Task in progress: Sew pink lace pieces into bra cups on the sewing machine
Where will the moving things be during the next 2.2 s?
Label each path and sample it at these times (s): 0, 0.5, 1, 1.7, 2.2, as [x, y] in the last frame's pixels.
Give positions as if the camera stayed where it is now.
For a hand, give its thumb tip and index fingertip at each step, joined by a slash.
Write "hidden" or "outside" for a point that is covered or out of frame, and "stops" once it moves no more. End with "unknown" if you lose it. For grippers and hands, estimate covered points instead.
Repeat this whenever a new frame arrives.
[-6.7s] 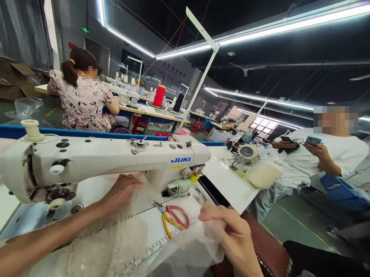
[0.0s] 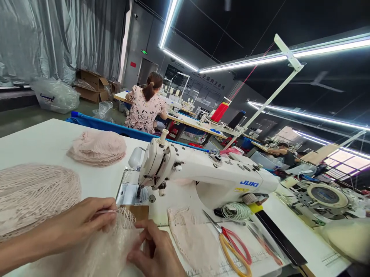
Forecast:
pink lace cup piece: [109, 248] [114, 245] [113, 240] [124, 227] [126, 223]
sheer pink mesh piece: [108, 254] [113, 252] [112, 248] [121, 237] [122, 233]
left hand: [119, 215]/[106, 228] [129, 212]/[117, 217] [125, 209]/[117, 216] [126, 209]/[123, 214] [121, 201]/[130, 197]
right hand: [125, 258]/[132, 226] [132, 253]/[129, 249] [139, 244]/[136, 245] [151, 224]/[145, 233] [147, 219]/[142, 223]

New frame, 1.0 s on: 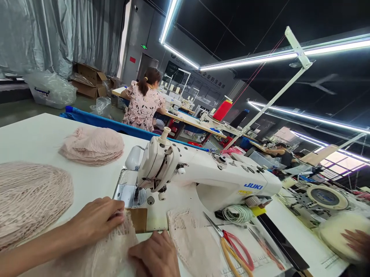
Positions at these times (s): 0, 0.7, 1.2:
pink lace cup piece: [107, 251] [120, 234] [122, 231]
sheer pink mesh piece: [106, 257] [116, 242] [118, 239]
left hand: [121, 213]/[113, 221] [122, 213]/[119, 218] [117, 204]/[127, 200]
right hand: [136, 254]/[133, 254] [149, 230]/[142, 239] [145, 226]/[139, 229]

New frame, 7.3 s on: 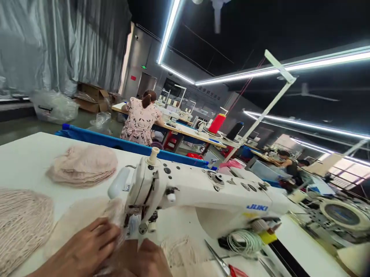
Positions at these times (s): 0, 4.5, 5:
right hand: [102, 276]/[119, 274] [123, 269]/[133, 272] outside

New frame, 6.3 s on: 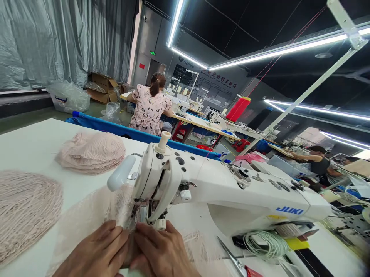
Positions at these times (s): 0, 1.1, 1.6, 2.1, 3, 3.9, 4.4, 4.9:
pink lace cup piece: [123, 215] hidden hidden outside [111, 253] [125, 222] stops
sheer pink mesh piece: [123, 219] hidden hidden outside [107, 266] [125, 228] stops

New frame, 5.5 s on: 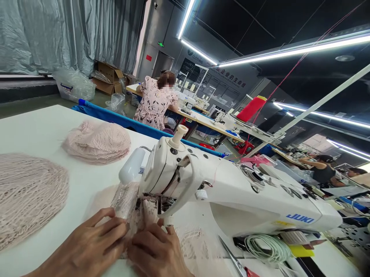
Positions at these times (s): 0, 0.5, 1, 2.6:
pink lace cup piece: [131, 214] [131, 205] [133, 205] [132, 210]
sheer pink mesh piece: [131, 217] [131, 207] [133, 207] [132, 212]
right hand: [131, 246]/[133, 252] [136, 243]/[139, 228] [135, 234]/[141, 213] [138, 242]/[144, 221]

